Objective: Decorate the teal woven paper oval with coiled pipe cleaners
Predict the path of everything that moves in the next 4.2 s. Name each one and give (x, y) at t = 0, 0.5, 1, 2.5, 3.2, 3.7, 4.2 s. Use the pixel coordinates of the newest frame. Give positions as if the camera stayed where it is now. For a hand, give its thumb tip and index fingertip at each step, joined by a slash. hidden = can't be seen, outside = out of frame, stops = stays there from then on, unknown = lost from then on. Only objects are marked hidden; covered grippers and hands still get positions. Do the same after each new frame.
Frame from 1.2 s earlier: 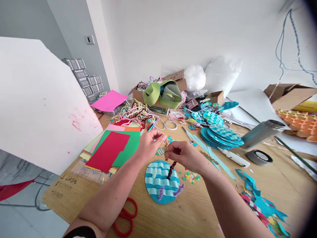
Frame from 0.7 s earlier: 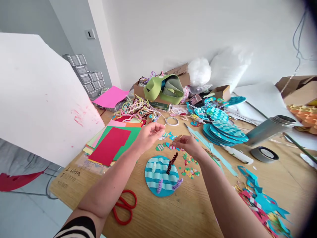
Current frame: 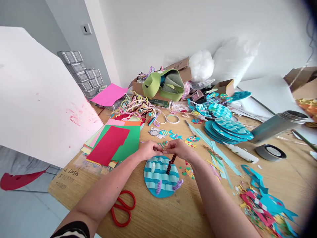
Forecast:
left hand: (164, 155)/(163, 152) (162, 155)/(162, 154) (160, 156)/(161, 155) (157, 156)/(160, 157) (162, 157)/(160, 156) (159, 157)/(160, 156) (164, 154)/(165, 148)

